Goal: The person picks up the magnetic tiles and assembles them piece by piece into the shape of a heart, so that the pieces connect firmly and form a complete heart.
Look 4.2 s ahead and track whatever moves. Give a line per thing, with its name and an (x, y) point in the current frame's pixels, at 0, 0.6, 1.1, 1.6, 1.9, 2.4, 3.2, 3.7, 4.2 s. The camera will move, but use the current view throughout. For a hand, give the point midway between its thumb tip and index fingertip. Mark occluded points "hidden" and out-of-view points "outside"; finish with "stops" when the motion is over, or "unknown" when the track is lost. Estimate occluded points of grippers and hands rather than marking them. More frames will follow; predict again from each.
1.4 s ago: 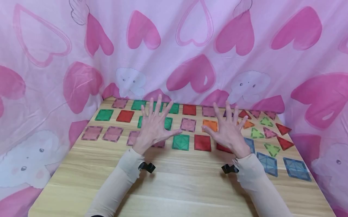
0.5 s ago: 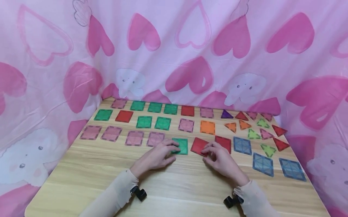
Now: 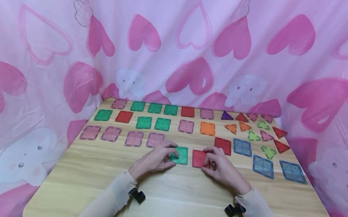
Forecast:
green square magnetic tile: (179, 156) (180, 162) (183, 163) (180, 167) (177, 169) (176, 170) (177, 171) (182, 170) (185, 168)
red square magnetic tile: (201, 159) (198, 164) (201, 166) (199, 168) (196, 170) (195, 170) (195, 171) (201, 173) (201, 172)
pink square magnetic tile: (155, 140) (155, 140) (156, 141) (161, 145) (169, 148) (176, 152) (177, 152) (183, 152) (183, 152)
red square magnetic tile: (223, 146) (223, 146) (223, 146) (223, 146) (223, 146) (223, 146) (217, 147) (210, 149) (200, 154)
left hand: (177, 163) (180, 162) (155, 137) (161, 145) (168, 150) (174, 156) (174, 157) (179, 156) (180, 155)
right hand: (204, 169) (200, 168) (205, 168) (203, 170) (200, 171) (202, 167) (217, 155) (213, 153) (206, 161)

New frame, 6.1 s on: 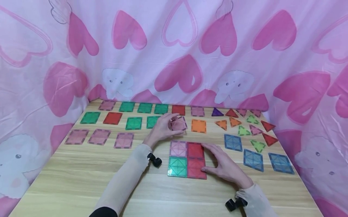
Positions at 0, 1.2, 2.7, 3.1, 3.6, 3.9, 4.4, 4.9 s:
pink square magnetic tile: (178, 124) (167, 142) stops
green square magnetic tile: (153, 122) (153, 122) (153, 122) (156, 123) (159, 125) (158, 124) (157, 147) (163, 160)
left hand: (182, 124) (168, 142) (161, 120) (162, 123) (165, 124) (161, 121) (156, 144) (161, 158)

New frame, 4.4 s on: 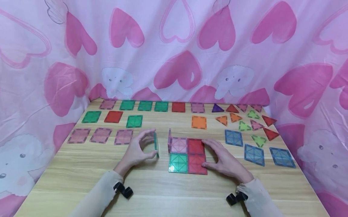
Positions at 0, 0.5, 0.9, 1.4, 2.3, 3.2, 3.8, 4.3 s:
green square magnetic tile: (157, 145) (162, 157) (166, 158) (168, 158) (168, 156) (163, 154) stops
orange square magnetic tile: (199, 122) (199, 122) (199, 122) (199, 122) (199, 122) (199, 122) (198, 123) (179, 129)
left hand: (156, 141) (161, 156) (165, 156) (166, 154) (169, 151) (165, 151) stops

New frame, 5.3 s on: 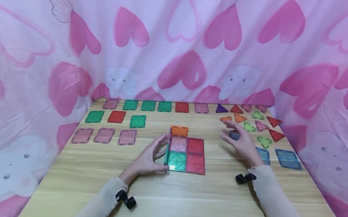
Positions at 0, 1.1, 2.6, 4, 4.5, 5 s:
blue square magnetic tile: (236, 137) (236, 142) (196, 132) stops
blue square magnetic tile: (262, 156) (262, 156) (262, 156) (261, 157) (259, 156) (256, 151)
left hand: (167, 151) (169, 152) (169, 151) (172, 134) stops
right hand: (224, 129) (239, 142) (197, 132) (260, 147) (259, 157) (254, 149)

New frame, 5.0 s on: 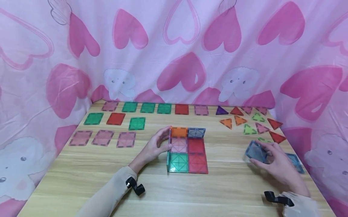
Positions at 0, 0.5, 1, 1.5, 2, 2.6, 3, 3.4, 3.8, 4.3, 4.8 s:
blue square magnetic tile: (257, 154) (231, 148) (207, 140) stops
blue square magnetic tile: (293, 162) (293, 162) (293, 162) (293, 162) (293, 162) (288, 163) (284, 166) (277, 163) (239, 163) (213, 161) (213, 159)
right hand: (255, 151) (234, 146) (209, 139) (211, 140) (280, 142) (293, 161) (288, 165) (276, 162) (237, 162) (212, 163) (213, 158)

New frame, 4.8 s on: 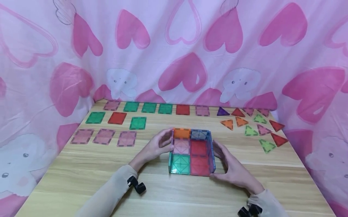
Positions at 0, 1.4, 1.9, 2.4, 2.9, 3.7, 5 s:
blue square magnetic tile: (212, 159) (227, 153) stops
red square magnetic tile: (183, 110) (183, 110) (182, 117) (183, 118) (176, 115) (207, 149) (213, 162)
left hand: (174, 137) (186, 115) (184, 115) (185, 117) (177, 111) (211, 147) (186, 109)
right hand: (213, 158) (228, 153) (227, 153) unknown

